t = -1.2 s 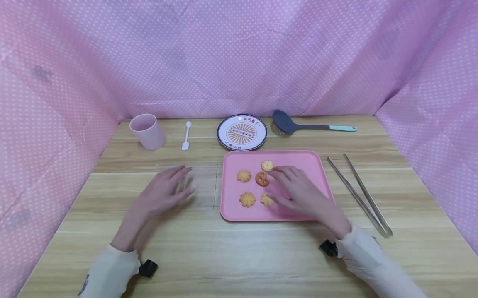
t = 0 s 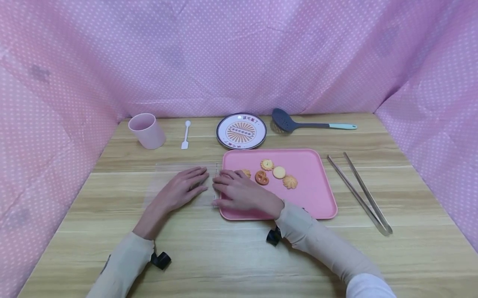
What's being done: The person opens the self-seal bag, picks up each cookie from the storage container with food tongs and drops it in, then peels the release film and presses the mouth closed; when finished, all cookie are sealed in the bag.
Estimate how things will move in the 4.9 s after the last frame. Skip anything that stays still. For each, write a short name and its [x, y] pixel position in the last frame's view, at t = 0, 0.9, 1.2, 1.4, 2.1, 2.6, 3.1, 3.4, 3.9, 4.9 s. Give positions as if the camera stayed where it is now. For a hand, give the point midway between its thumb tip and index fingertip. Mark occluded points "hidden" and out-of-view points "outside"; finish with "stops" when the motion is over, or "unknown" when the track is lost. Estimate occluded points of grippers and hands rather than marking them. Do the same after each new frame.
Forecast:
left hand: [204, 182] [205, 183] [204, 183] [203, 181] [195, 177] stops

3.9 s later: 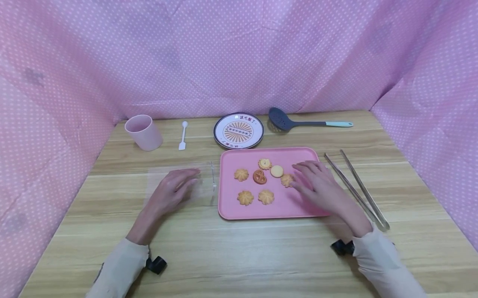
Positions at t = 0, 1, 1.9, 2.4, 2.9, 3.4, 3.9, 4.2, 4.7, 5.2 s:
metal food tongs: [362, 192] [360, 189] [360, 190] [357, 187] [347, 181] [332, 180] [317, 181] [310, 180] [305, 179] [303, 178]
right hand: [291, 176] [357, 182] [359, 188] [360, 186] [347, 181] [332, 181] [317, 182] [310, 181] [305, 181] [302, 181]

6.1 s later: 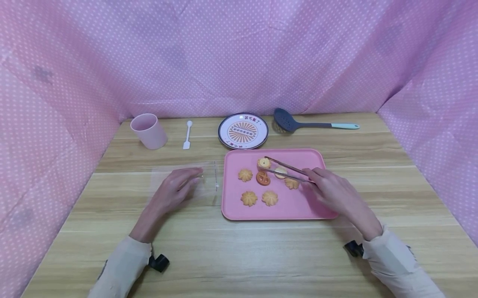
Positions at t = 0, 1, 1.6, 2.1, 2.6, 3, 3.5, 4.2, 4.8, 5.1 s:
metal food tongs: [305, 178] [283, 180] [264, 182] [251, 185] [241, 186] [229, 187] [225, 186] [244, 185] [268, 182] [279, 183]
pale round patterned cookie: [264, 164] [242, 170] [223, 175] [210, 180] [200, 184] hidden hidden hidden [191, 190] [191, 190]
right hand: [305, 181] [284, 184] [266, 186] [250, 188] [238, 189] [228, 189] [224, 189] [242, 187] [267, 184] [278, 185]

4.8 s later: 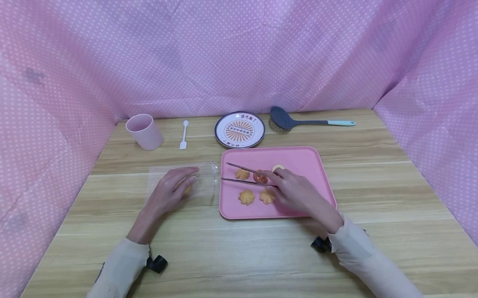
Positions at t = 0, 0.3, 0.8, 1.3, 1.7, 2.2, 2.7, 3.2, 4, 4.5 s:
metal food tongs: [265, 180] [276, 181] [282, 184] [282, 183] [282, 183] [281, 183] [277, 182] [271, 182] [256, 183] [245, 184]
golden flower-shaped cookie: [242, 174] [242, 174] [242, 174] [242, 174] [243, 173] [241, 174] [238, 174] [230, 175] [214, 178] [203, 180]
right hand: [264, 182] [275, 183] [283, 184] [282, 185] [283, 185] [282, 184] [280, 184] [272, 185] [256, 186] [244, 186]

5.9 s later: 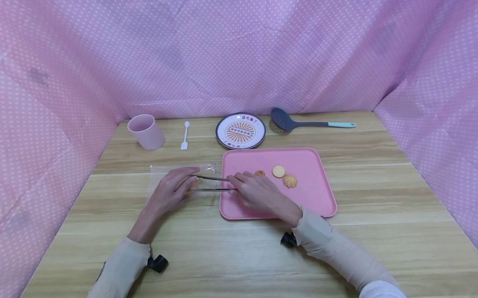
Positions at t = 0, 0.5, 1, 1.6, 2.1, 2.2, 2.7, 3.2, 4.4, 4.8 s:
metal food tongs: [229, 185] [241, 184] [263, 181] [290, 183] [298, 186] [299, 186] [301, 187] [301, 187] [293, 185] [284, 184]
brown pretzel-shaped cookie: [260, 173] [260, 173] [260, 173] [260, 173] [260, 173] [260, 173] [260, 176] [260, 176] [252, 174] [243, 174]
right hand: [228, 187] [239, 185] [263, 184] [292, 185] [302, 188] [303, 188] [305, 190] [304, 190] [297, 188] [286, 186]

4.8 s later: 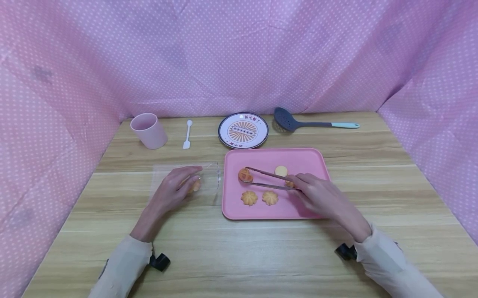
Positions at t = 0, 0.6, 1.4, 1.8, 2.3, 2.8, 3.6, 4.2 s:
metal food tongs: [287, 185] [271, 183] [253, 183] [244, 183] [233, 183] [231, 184] [267, 183] [297, 183]
brown pretzel-shaped cookie: [246, 175] [230, 175] [211, 178] [202, 180] [198, 182] stops
right hand: [289, 187] [272, 185] [252, 185] [243, 184] [232, 185] [229, 186] [268, 186] [300, 186]

